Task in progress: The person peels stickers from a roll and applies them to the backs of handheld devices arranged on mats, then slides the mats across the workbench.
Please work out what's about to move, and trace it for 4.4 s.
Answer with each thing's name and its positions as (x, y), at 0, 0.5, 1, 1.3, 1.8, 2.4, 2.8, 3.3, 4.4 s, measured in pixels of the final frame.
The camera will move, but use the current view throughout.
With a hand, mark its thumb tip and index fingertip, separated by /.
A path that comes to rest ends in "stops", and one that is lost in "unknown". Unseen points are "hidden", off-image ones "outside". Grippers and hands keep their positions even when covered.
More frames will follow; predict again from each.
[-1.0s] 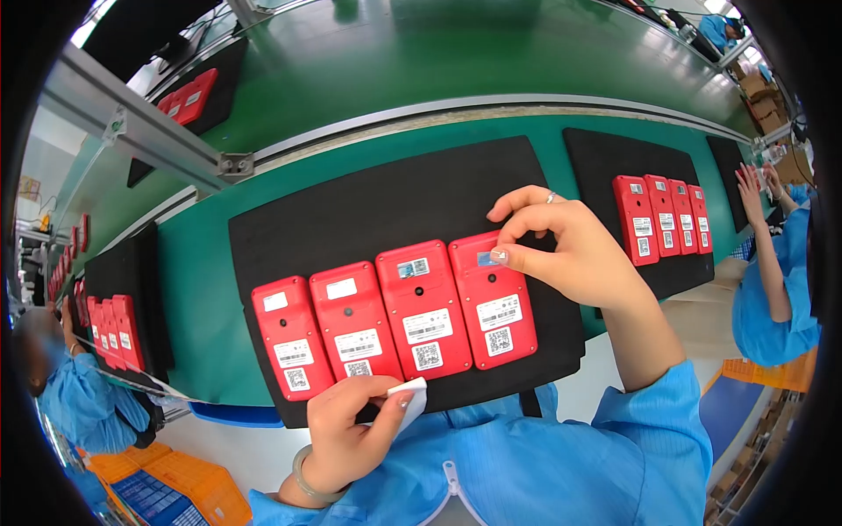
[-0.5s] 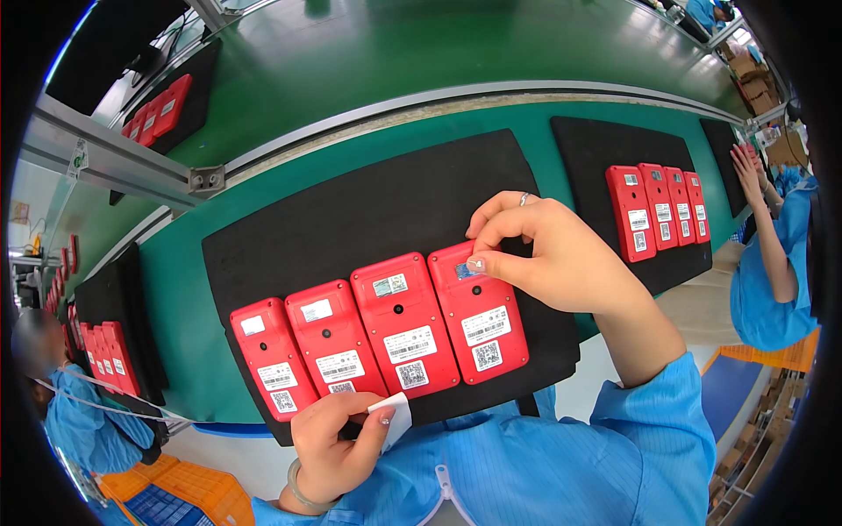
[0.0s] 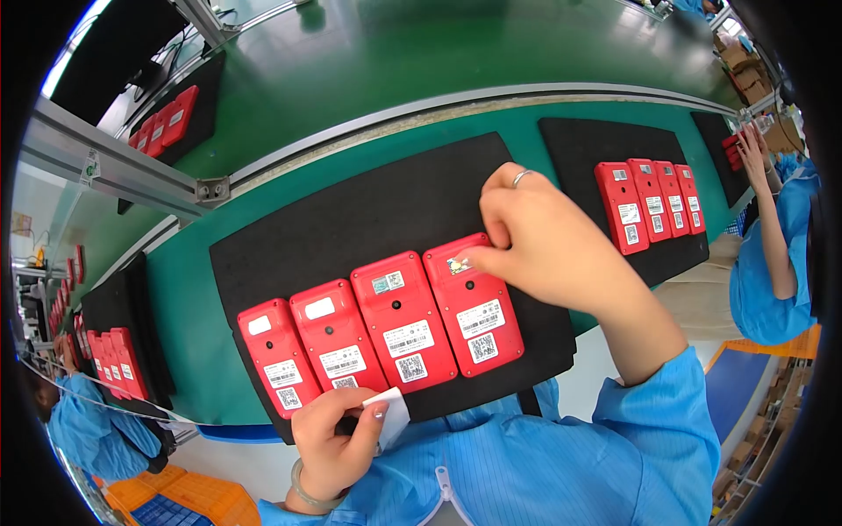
black mat with four red devices: (391, 289) (386, 289) (503, 252) (616, 195) (642, 196) stops
long white sticker strip: (388, 413) (304, 441) (357, 458) (592, 292) (563, 422) outside (302, 475) (360, 412) hidden
small holographic sticker: hidden hidden hidden hidden hidden hidden (311, 462) (360, 302) (388, 276)
left hand: (375, 405)/(367, 403) (261, 416)/(271, 421) (303, 429)/(324, 400) (598, 244)/(601, 245) (564, 428)/(577, 415) (288, 524)/(277, 523) (304, 472)/(287, 452) (357, 407)/(348, 402) unknown
right hand: (484, 255)/(502, 245) (534, 315)/(534, 276) (657, 226)/(651, 204) (712, 188)/(709, 185) (609, 360)/(597, 332) outside (314, 471)/(301, 459) (377, 316)/(372, 308) (400, 271)/(403, 265)

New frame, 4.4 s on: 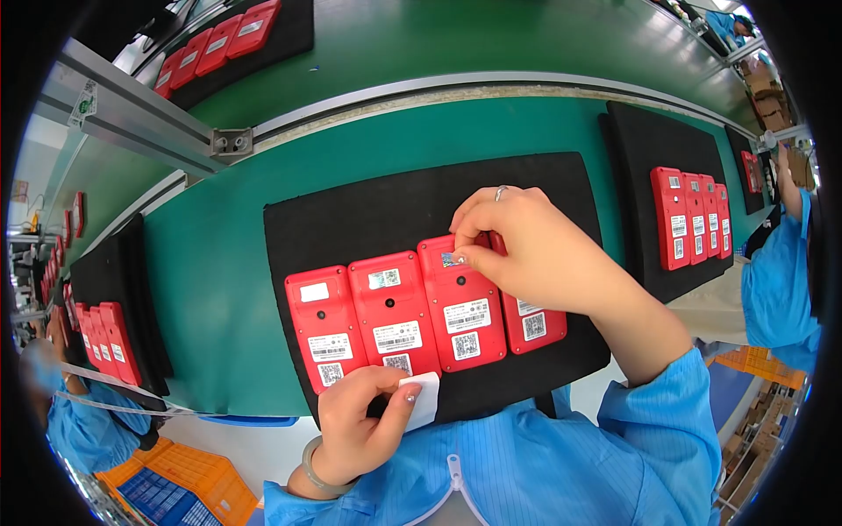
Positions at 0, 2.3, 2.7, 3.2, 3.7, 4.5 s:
black mat with four red devices: (437, 287) (437, 287) (437, 287) (437, 287) (449, 256) (545, 214)
long white sticker strip: hidden (446, 392) (441, 403) (227, 520) (250, 494) (423, 410)
right hand: (471, 255)/(474, 249) (539, 240)/(536, 237) (554, 228)/(583, 213) (446, 316)/(448, 280) (312, 422)/(301, 384) (446, 384)/(440, 332)

